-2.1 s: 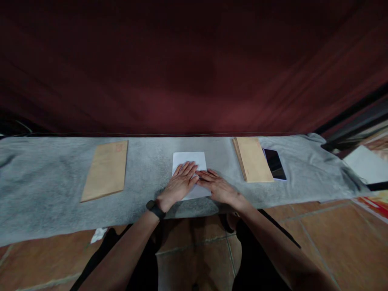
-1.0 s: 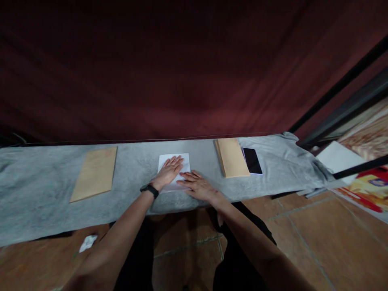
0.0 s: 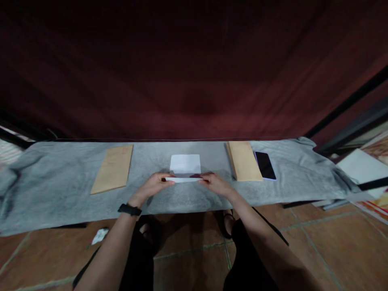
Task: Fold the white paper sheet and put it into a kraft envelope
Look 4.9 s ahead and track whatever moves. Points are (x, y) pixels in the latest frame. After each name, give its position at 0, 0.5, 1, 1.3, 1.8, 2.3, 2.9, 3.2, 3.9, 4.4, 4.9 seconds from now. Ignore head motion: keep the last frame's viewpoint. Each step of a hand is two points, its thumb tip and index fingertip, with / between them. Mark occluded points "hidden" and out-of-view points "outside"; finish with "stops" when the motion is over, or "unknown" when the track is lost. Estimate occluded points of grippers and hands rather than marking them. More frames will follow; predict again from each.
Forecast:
left hand: (176, 184)/(176, 181) (174, 185)/(174, 185) (175, 172)/(177, 172) (174, 168)/(173, 172) (172, 169)/(170, 173) (172, 167)/(173, 170) (172, 167)/(173, 168) (171, 167)/(172, 168) (172, 167)/(172, 164) (188, 171)/(185, 161) (182, 171)/(178, 161)
right hand: (199, 182)/(197, 184) (199, 180)/(201, 186) (200, 172)/(200, 179) (199, 169)/(198, 173) (199, 167)/(199, 169) (200, 165)/(202, 164) (186, 167)/(185, 161) (183, 172)/(184, 163) (184, 172)/(186, 162) (188, 172)/(187, 162) (196, 168)/(197, 159)

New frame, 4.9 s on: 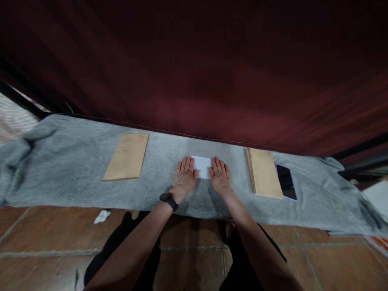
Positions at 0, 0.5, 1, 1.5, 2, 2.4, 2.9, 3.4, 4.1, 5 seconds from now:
left hand: (197, 171)/(193, 159) (193, 171)/(189, 159) (211, 193)/(212, 177) (208, 188)/(211, 177) (200, 176)/(200, 165) (202, 176)/(199, 163) (202, 176)/(198, 163) (202, 176)/(198, 163) (202, 177)/(201, 164) (191, 167)/(192, 159)
right hand: (211, 170)/(212, 160) (216, 171)/(217, 161) (216, 170)/(217, 161) (201, 173)/(199, 164) (205, 172)/(206, 162) (209, 172)/(213, 161) (216, 172)/(217, 162) (215, 170)/(217, 163) (210, 170)/(211, 160) (208, 174)/(213, 163)

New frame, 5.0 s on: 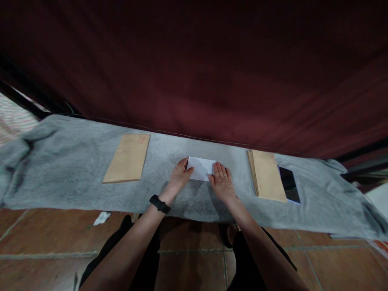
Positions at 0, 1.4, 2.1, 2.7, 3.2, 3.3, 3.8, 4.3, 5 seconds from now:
left hand: (193, 169)/(194, 161) (189, 170)/(190, 156) (207, 185)/(207, 172) (203, 185)/(205, 170) (198, 183)/(196, 168) (197, 182)/(195, 168) (190, 181)/(188, 167) (203, 190)/(204, 176) (200, 189)/(199, 174)

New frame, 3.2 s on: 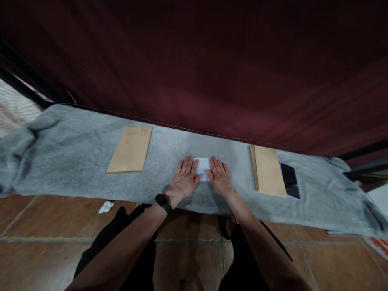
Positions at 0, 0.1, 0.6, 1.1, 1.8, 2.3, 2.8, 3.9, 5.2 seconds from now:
left hand: (199, 176)/(198, 162) (199, 175)/(196, 161) (191, 174)/(189, 160) (204, 183)/(205, 169) (201, 182)/(201, 168) (195, 178)/(192, 164) (194, 177)/(190, 163) (195, 177)/(190, 162) (204, 185)/(204, 171)
right hand: (208, 172)/(210, 160) (209, 172)/(211, 160) (214, 172)/(216, 161) (207, 170)/(206, 160) (205, 174)/(206, 162) (210, 174)/(212, 162) (214, 172)/(218, 161) (217, 169)/(215, 172) (205, 177)/(206, 165)

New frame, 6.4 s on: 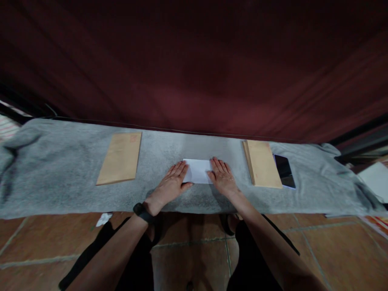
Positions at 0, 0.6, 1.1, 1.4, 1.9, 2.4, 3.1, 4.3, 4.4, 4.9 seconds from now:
white paper sheet: (198, 171) (198, 170) (197, 163) (195, 170) (198, 174) stops
left hand: (191, 184)/(188, 167) (184, 178)/(191, 173) (183, 163)/(183, 165) (184, 162)/(182, 160) (183, 167)/(183, 155) (183, 168)/(188, 162) (202, 186)/(205, 174) (195, 184)/(197, 170) (195, 183)/(196, 169) (191, 179)/(189, 165)
right hand: (209, 173)/(212, 160) (212, 171)/(212, 161) (216, 169)/(210, 165) (211, 166)/(213, 172) (213, 168)/(212, 170) (213, 169)/(213, 170) (214, 168)/(213, 170) (195, 180)/(194, 168) (195, 180)/(196, 168) (196, 181)/(198, 168)

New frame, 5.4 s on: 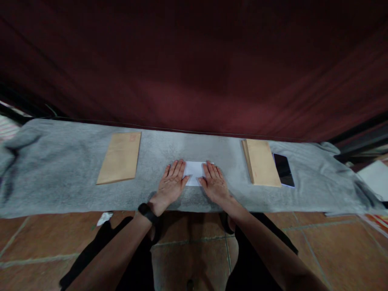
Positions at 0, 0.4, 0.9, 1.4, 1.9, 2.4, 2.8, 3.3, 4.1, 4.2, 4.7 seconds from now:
kraft envelope: (120, 158) (120, 158) (120, 158) (120, 158) (120, 158) (120, 158) (120, 158) (120, 158) (126, 158) (130, 157) (174, 153)
left hand: (188, 178)/(186, 163) (186, 177)/(184, 164) (194, 182)/(195, 168) (195, 185)/(198, 171) (188, 181)/(188, 168) (184, 179)/(184, 166) (182, 179)/(184, 165) (182, 179)/(183, 166) (129, 159)/(125, 155) (131, 160)/(128, 156) (179, 169)/(172, 165)
right hand: (201, 179)/(204, 165) (207, 178)/(210, 165) (203, 177)/(203, 164) (196, 183)/(197, 168) (199, 181)/(202, 167) (203, 180)/(207, 166) (208, 178)/(210, 165) (211, 172)/(211, 161) (193, 183)/(191, 171) (193, 181)/(191, 171) (195, 167)/(191, 164)

